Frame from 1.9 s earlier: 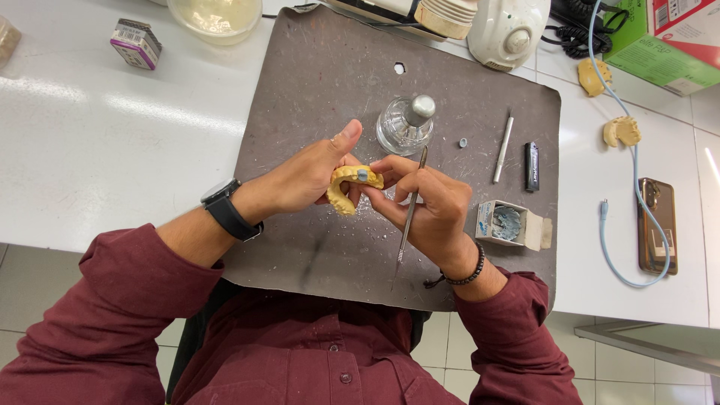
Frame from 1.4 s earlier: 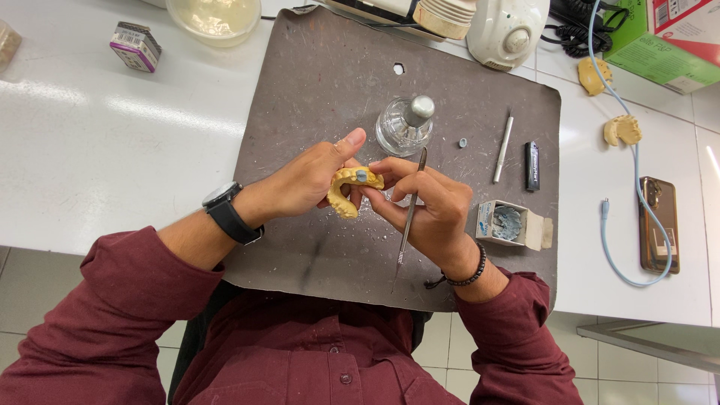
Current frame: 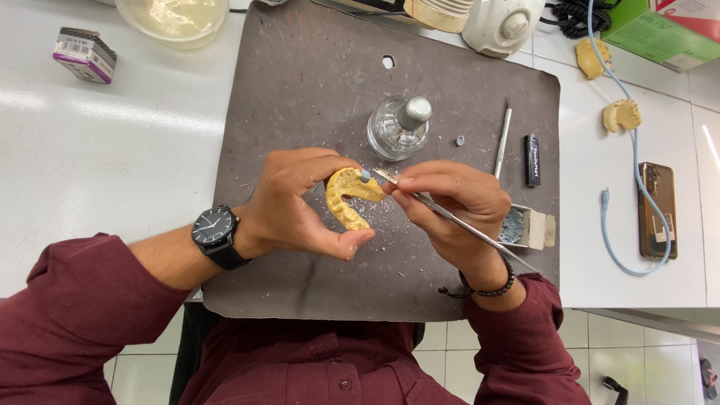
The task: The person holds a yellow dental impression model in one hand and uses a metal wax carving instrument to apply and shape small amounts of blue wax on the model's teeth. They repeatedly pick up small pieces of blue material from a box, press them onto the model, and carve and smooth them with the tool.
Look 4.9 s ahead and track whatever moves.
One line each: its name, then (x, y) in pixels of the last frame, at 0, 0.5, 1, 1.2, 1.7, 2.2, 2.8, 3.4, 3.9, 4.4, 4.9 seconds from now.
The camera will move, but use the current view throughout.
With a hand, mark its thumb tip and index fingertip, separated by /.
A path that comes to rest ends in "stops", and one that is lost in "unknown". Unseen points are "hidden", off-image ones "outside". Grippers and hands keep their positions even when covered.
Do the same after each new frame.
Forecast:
metal wax carving tool: (459, 222) (454, 230) (453, 231) (450, 230) (454, 231) (451, 236) (461, 224) (485, 205) (460, 228) (450, 236) (450, 238)
left hand: (366, 233)/(359, 172) (367, 237)/(358, 179) (369, 236)/(359, 178) (369, 236)/(358, 179) (365, 236)/(360, 179) (375, 236)/(363, 178) (369, 237)/(358, 180) (360, 241)/(355, 183) (378, 242)/(363, 178) stops
right hand: (398, 194)/(403, 181) (383, 198)/(398, 197) (381, 203)/(394, 199) (381, 203)/(395, 199) (384, 200)/(399, 197) (384, 201)/(396, 198) (391, 201)/(404, 204) (437, 177)/(412, 169) (386, 199)/(399, 193) (379, 202)/(393, 197) (379, 204)/(394, 198)

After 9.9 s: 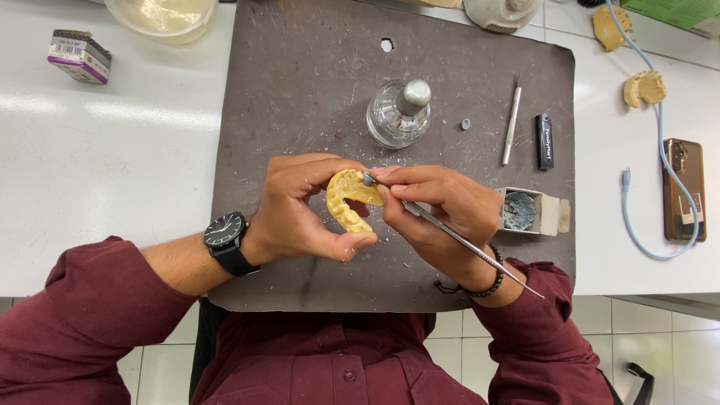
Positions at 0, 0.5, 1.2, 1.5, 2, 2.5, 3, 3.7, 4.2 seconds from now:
yellow dental model with blue wax tooth: (347, 195) (346, 198) (347, 198) (346, 196) (345, 197) (350, 196) (353, 180) (351, 197) (350, 197)
metal wax carving tool: (454, 235) (461, 238) (456, 242) (454, 240) (457, 240) (460, 231) (495, 218) (456, 247) (457, 249)
left hand: (370, 236)/(368, 176) (370, 241)/(365, 179) (370, 241)/(366, 177) (370, 243)/(367, 176) (368, 242)/(368, 176) (369, 243)/(375, 173) (371, 214)/(375, 146) (370, 236)/(375, 164) (368, 237)/(372, 165)
right hand: (380, 194)/(398, 189) (377, 203)/(395, 197) (377, 202)/(396, 196) (378, 198)/(397, 193) (378, 202)/(395, 196) (393, 183)/(412, 180) (424, 170)/(444, 165) (381, 200)/(406, 197) (383, 201)/(409, 201)

